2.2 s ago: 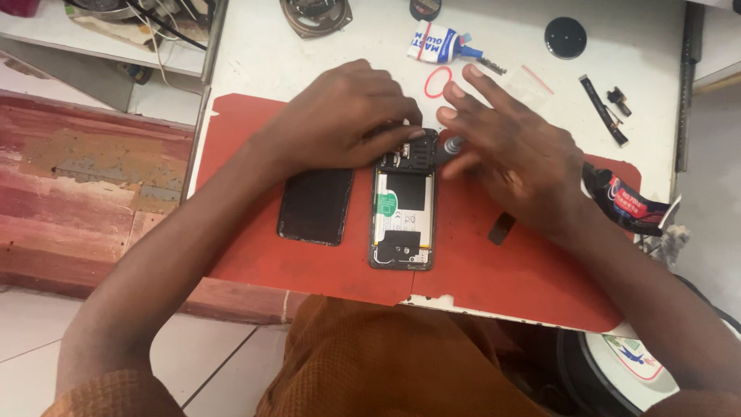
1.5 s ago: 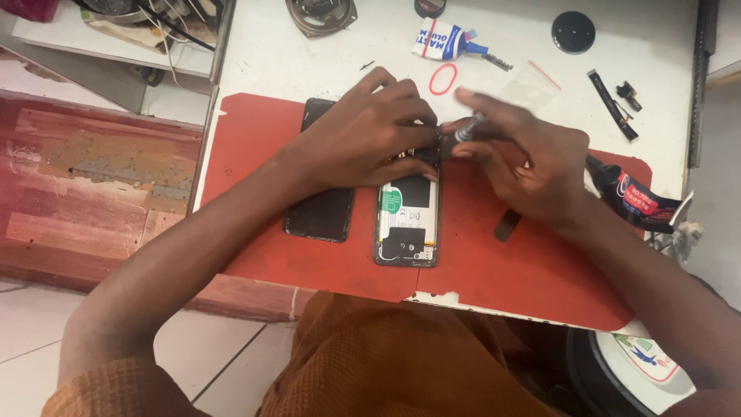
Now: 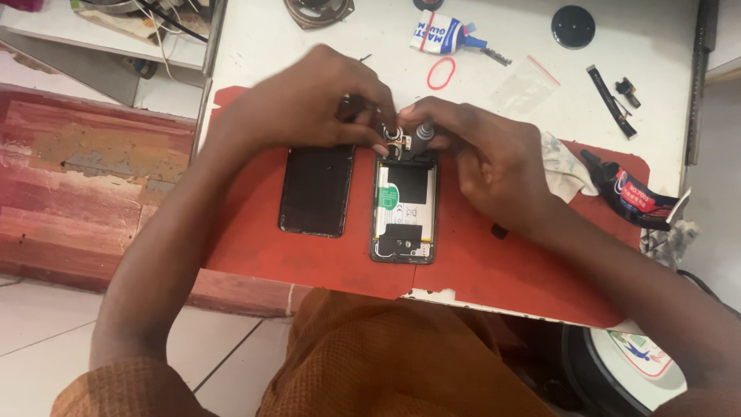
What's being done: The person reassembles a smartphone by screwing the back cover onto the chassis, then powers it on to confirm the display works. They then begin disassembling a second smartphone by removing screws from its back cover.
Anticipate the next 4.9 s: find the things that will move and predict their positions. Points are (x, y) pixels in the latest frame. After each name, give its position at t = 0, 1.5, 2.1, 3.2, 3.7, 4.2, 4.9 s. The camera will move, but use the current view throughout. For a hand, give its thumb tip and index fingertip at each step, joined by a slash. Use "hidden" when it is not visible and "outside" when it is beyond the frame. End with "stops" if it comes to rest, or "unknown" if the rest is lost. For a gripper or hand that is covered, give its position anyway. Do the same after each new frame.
grey precision screwdriver: (424, 133) (472, 101) (454, 118) (449, 120) (456, 124) (466, 110) (484, 85)
left hand: (379, 150)/(388, 127) (354, 161)/(364, 157) (325, 153)/(338, 148) (416, 126)/(419, 110) (415, 111)/(421, 104) (422, 138)/(434, 119) (387, 135)/(392, 128)
right hand: (454, 132)/(416, 103) (478, 110)/(489, 51) (434, 138)/(447, 92) (458, 128)/(438, 92) (481, 114)/(454, 80) (458, 127)/(469, 69) (475, 98)/(507, 30)

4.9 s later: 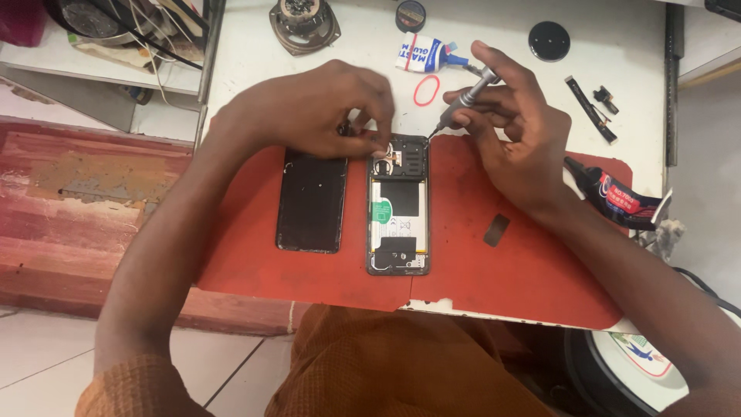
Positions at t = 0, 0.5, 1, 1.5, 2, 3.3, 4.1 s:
grey precision screwdriver: (465, 100) (459, 104) (452, 107) (440, 117) (444, 115) (457, 109) (464, 99)
left hand: (376, 151)/(380, 144) (348, 129)/(349, 121) (312, 207)/(305, 188) (320, 186)/(312, 172) (466, 238)/(454, 226) (467, 252)/(456, 241) (452, 222)/(439, 218)
right hand: (458, 112)/(483, 48) (452, 118)/(468, 57) (436, 122)/(450, 77) (455, 123)/(431, 86) (467, 119)/(441, 81) (474, 114)/(462, 66) (463, 103)/(488, 47)

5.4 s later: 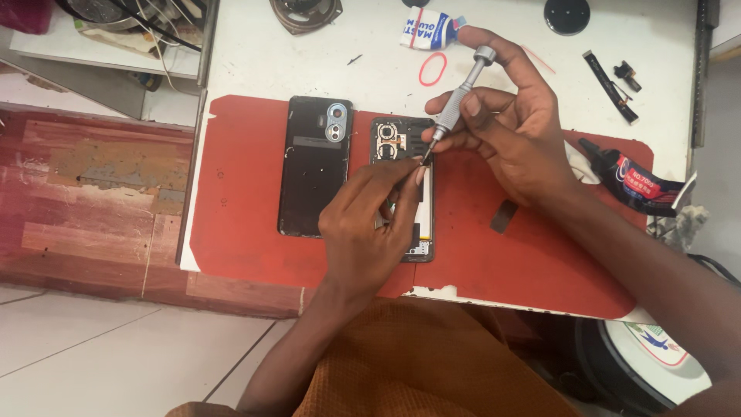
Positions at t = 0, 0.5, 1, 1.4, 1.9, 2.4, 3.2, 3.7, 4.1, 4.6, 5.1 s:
grey precision screwdriver: (459, 101) (448, 113) (443, 126) (452, 124) (466, 92) (458, 100) (442, 107) (441, 112) (483, 68) (456, 90) (442, 91)
left hand: (417, 174)/(414, 161) (414, 182)/(419, 169) (426, 192)/(433, 178) (423, 191)/(429, 177) (321, 177)/(321, 168) (315, 182)/(310, 174) (404, 176)/(403, 160) (396, 185)/(393, 170) (419, 219)/(419, 209) (674, 368)/(734, 360) (466, 233)/(457, 216)
right hand: (470, 102)/(468, 34) (460, 110)/(440, 62) (455, 124)/(425, 78) (462, 125)/(430, 72) (482, 81)/(459, 44) (476, 89)/(456, 45) (447, 115)/(456, 42) (438, 128)/(463, 46) (476, 72)/outside (450, 107)/(482, 36) (434, 111)/(447, 53)

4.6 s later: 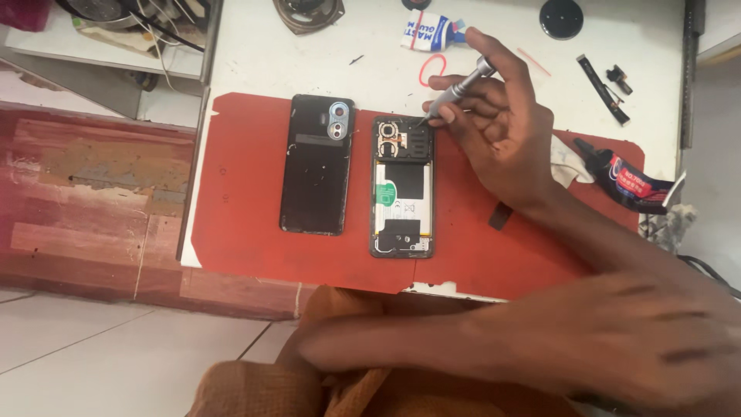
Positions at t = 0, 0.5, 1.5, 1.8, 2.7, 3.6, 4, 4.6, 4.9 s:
grey precision screwdriver: (455, 91) (441, 93) (432, 91) (438, 98) (432, 108) (457, 84) (446, 101) (434, 94) (422, 113)
left hand: (665, 360)/(722, 351) (466, 230)/(457, 214) (451, 230)/(445, 216) (456, 232)/(449, 220) (456, 228)/(449, 217) (394, 179)/(386, 171) (386, 173)/(381, 161) (327, 171)/(317, 170) (321, 174)/(311, 174)
right hand: (449, 109)/(481, 40) (434, 112)/(447, 56) (460, 89)/(430, 36) (456, 103)/(436, 50) (465, 97)/(426, 61) (460, 96)/(476, 31) (451, 112)/(462, 43) (440, 104)/(448, 42) (426, 124)/(425, 63)

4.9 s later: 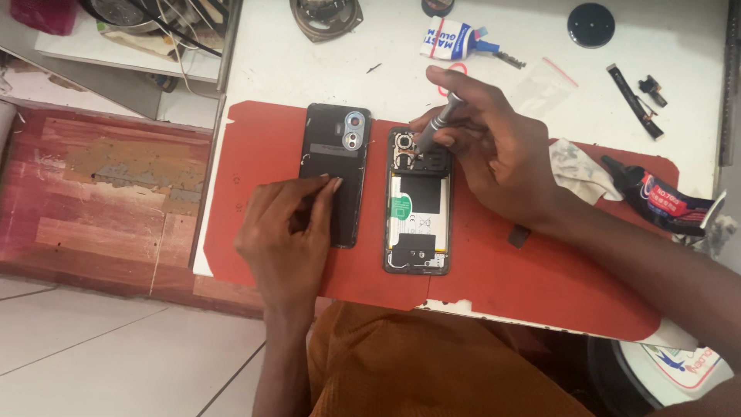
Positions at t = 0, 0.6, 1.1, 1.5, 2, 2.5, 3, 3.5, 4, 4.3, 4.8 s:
grey precision screwdriver: (437, 123) (426, 139) (427, 136) (432, 133) (440, 133) (443, 107) (439, 109) (435, 117) (437, 124) (438, 122) (439, 115)
left hand: (330, 184)/(320, 183) (334, 185)/(322, 183) (347, 179)/(339, 177) (347, 178)/(339, 177) (407, 181)/(402, 166) (330, 180)/(315, 183) (337, 188)/(319, 200) (334, 188)/(319, 196) (334, 187)/(321, 191) (334, 187)/(322, 191) (343, 185)/(331, 185)
right hand: (441, 134)/(441, 71) (420, 156)/(414, 112) (454, 136)/(416, 99) (452, 130)/(421, 91) (441, 147)/(453, 81) (445, 121)/(454, 53) (428, 125)/(426, 73) (454, 119)/(430, 67) (462, 121)/(433, 85) (464, 115)/(440, 76) (439, 127)/(445, 65)

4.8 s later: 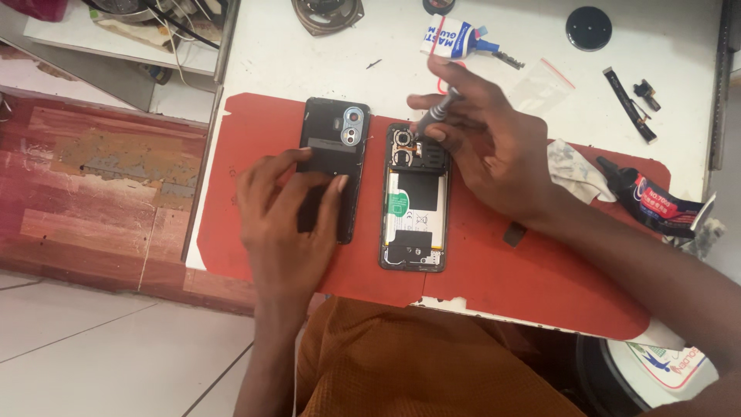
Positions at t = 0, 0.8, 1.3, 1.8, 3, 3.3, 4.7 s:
grey precision screwdriver: (437, 114) (432, 115) (408, 137) (399, 148) (415, 135) (421, 122) (409, 104)
left hand: (338, 182)/(325, 183) (347, 187)/(325, 185) (345, 189)/(321, 189) (344, 183)/(327, 187) (331, 169)/(328, 160) (382, 175)/(370, 155) (322, 185)/(314, 187)
right hand: (435, 126)/(443, 64) (432, 131)/(449, 56) (406, 158)/(401, 112) (427, 143)/(381, 131) (427, 140)/(411, 92) (422, 136)/(427, 66) (406, 119)/(391, 75)

